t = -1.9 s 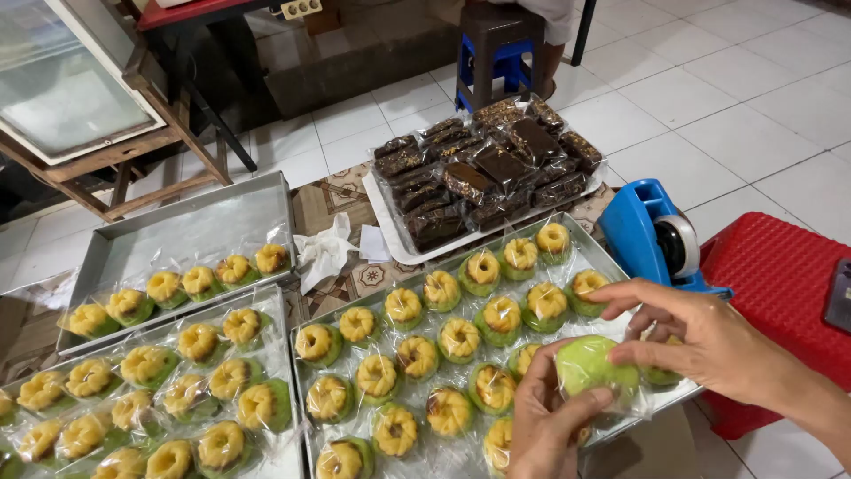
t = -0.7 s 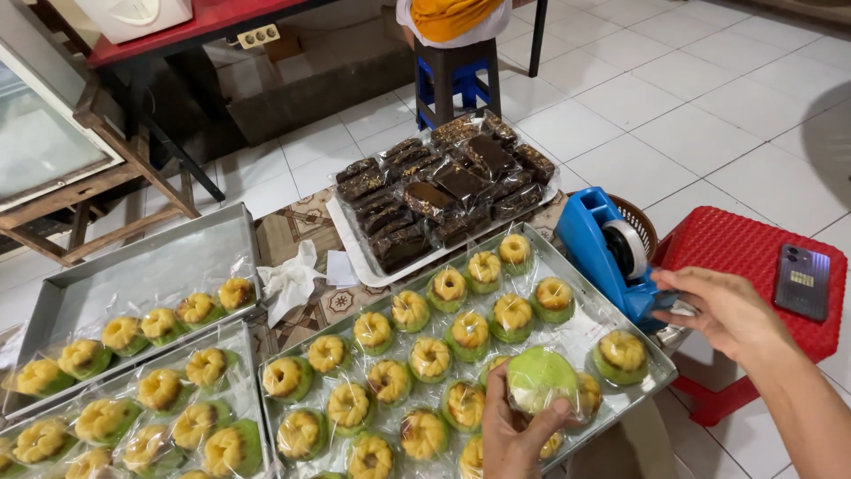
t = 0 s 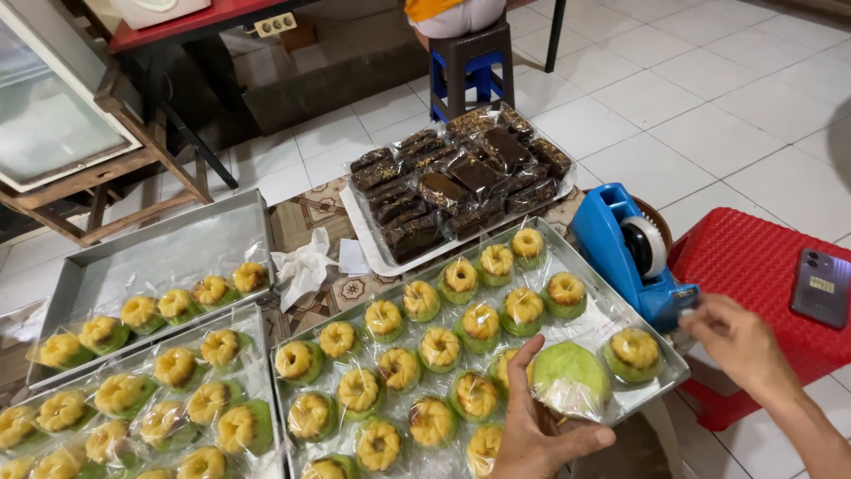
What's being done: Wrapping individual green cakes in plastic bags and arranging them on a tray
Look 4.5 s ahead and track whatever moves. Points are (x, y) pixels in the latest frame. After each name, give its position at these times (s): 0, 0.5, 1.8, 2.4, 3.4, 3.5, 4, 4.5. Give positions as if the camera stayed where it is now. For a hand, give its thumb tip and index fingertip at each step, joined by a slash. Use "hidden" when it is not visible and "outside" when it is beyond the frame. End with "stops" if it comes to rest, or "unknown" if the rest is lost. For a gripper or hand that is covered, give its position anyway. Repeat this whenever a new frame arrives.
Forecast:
green and yellow cake in plastic bag: (569, 381) (570, 390) (567, 400) (564, 397) (559, 394) (561, 394) (558, 394) (541, 424)
left hand: (610, 430)/(542, 336) (607, 445)/(553, 343) (585, 420)/(561, 354) (588, 419)/(560, 351) (584, 410)/(560, 353) (590, 413)/(560, 352) (567, 430)/(547, 347) (546, 478)/(574, 426)
right hand: (688, 326)/(686, 333) (612, 434)/(584, 409) (624, 393)/(607, 403) (623, 396)/(594, 409) (576, 401)/(532, 344) (578, 401)/(536, 338) (584, 390)/(549, 325) (577, 431)/(525, 362)

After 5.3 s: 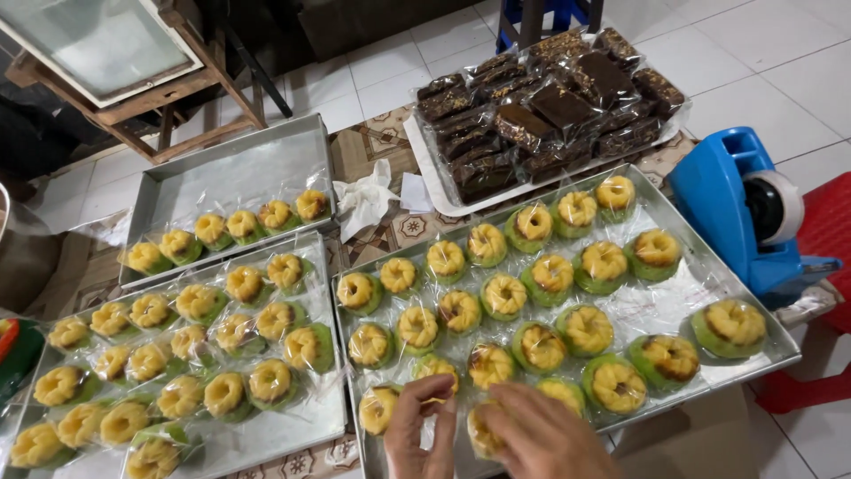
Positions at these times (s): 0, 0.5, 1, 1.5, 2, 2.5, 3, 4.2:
green and yellow cake in plastic bag: (585, 330) (585, 330) (591, 327) (580, 378) (624, 382) (647, 404) (676, 413) (671, 415)
left hand: (449, 398)/(452, 382) (545, 402)/(553, 387) (545, 403)/(552, 388) (535, 353)/(562, 335) (595, 371)/(606, 338) (606, 355)/(597, 361) (630, 359)/(618, 365) (588, 342)/(604, 358)
right hand: (492, 456)/(479, 413) (570, 341)/(568, 299) (577, 351)/(572, 306) (582, 471)/(550, 395) (643, 349)/(625, 342) (653, 362)/(661, 362) (671, 361)/(674, 362) (669, 370)/(690, 374)

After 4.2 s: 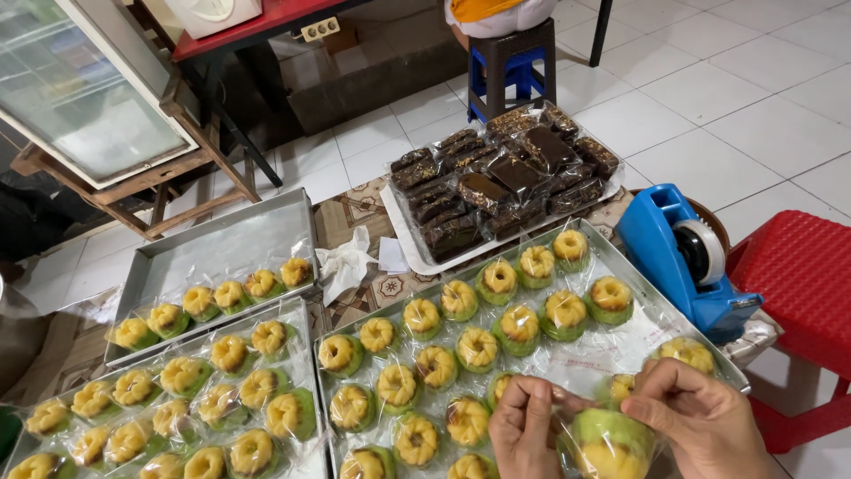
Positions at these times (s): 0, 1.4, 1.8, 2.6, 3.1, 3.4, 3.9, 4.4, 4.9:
green and yellow cake in plastic bag: (612, 444) (623, 424) (626, 431) (636, 436) (633, 430) (640, 429) (646, 432) (638, 433) (624, 423)
left hand: (544, 382)/(560, 398) (528, 369)/(536, 353) (550, 368)/(557, 378) (609, 380)/(608, 398) (603, 386)/(598, 389) (616, 397)/(600, 365) (623, 402)/(614, 367) (606, 398)/(595, 378) (600, 389)/(596, 411)
right hand: (625, 405)/(643, 407) (644, 356)/(626, 373) (652, 360)/(635, 372) (651, 372)/(635, 382) (639, 364)/(632, 361) (639, 368)/(634, 363) (644, 371)/(634, 363) (634, 373)/(622, 370) (621, 385)/(652, 336)

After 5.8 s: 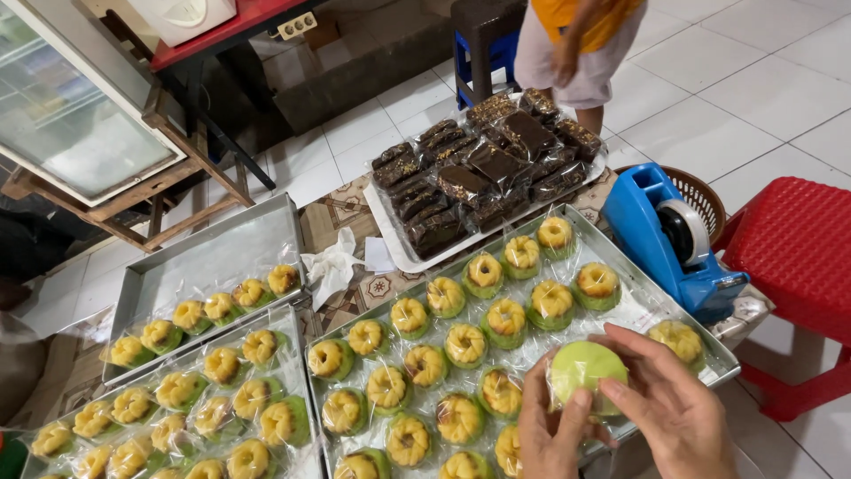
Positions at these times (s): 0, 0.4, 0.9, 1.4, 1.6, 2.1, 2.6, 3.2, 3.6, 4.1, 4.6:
green and yellow cake in plastic bag: (586, 377) (593, 377) (570, 373) (558, 381) (556, 378) (578, 368) (577, 371) (554, 384) (556, 378) (573, 380) (584, 377)
left hand: (584, 390)/(564, 354) (601, 401)/(564, 346) (569, 393)/(530, 345) (568, 399)/(532, 345) (568, 396)/(531, 345) (585, 389)/(553, 343) (597, 382)/(566, 339) (594, 393)/(564, 345) (596, 392)/(566, 341) (593, 393)/(574, 342) (608, 394)/(586, 335)
right hand: (603, 388)/(605, 333) (609, 390)/(613, 335) (697, 315)/(687, 280) (702, 262)/(703, 271) (718, 262)/(715, 271) (740, 312)/(737, 318) (757, 331)/(742, 339) (601, 406)/(610, 408) (600, 386)/(612, 374) (619, 343)/(635, 313) (628, 361)/(631, 334)

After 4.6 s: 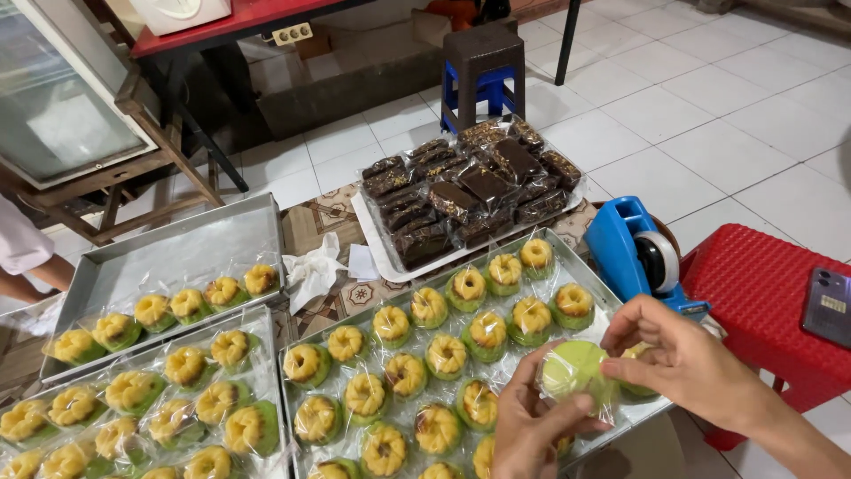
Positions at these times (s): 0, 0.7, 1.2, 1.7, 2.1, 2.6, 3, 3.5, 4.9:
green and yellow cake in plastic bag: (578, 374) (575, 372) (458, 446) outside outside outside outside outside hidden
green and yellow cake in plastic bag: (479, 403) (479, 403) (479, 403) (479, 403) (479, 403) (480, 401) (492, 377) (506, 446) (570, 454)
left hand: (592, 397)/(570, 344) (578, 424)/(575, 346) outside/(440, 424) outside outside outside/(404, 474) (444, 472)/(441, 435) (484, 438)/(510, 403) (512, 394)/(541, 407)
right hand: (606, 371)/(609, 346) (590, 357)/(552, 326) (492, 457)/(460, 401) (507, 382)/(498, 362) (487, 406)/(484, 392) (481, 425)/(467, 379) (496, 417)/(477, 359) (585, 386)/(579, 343) (613, 411)/(605, 407)

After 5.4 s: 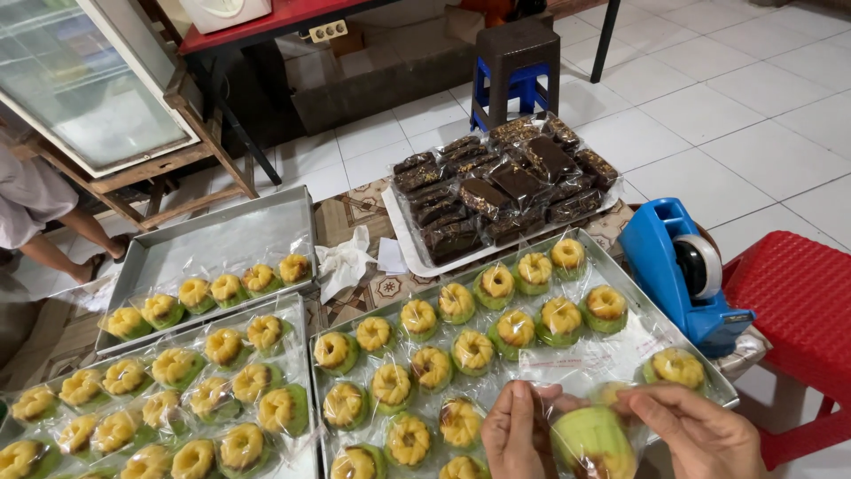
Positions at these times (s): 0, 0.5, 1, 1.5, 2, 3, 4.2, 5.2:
green and yellow cake in plastic bag: (593, 443) (615, 444) (650, 438) (651, 438) (656, 448) (654, 452) (659, 430) (627, 402)
left hand: (522, 383)/(558, 393) (535, 387)/(559, 396) (530, 387)/(560, 376) (589, 408)/(591, 415) (626, 410)/(625, 399) (608, 379)/(610, 391) (651, 406)/(638, 395) (629, 412)/(609, 415)
right hand: (631, 401)/(629, 387) (656, 386)/(648, 382) (691, 368)/(668, 374) (696, 367)/(673, 373) (689, 386)/(671, 386) (685, 400)/(663, 398) (663, 379)/(664, 357) (636, 397)/(654, 404)

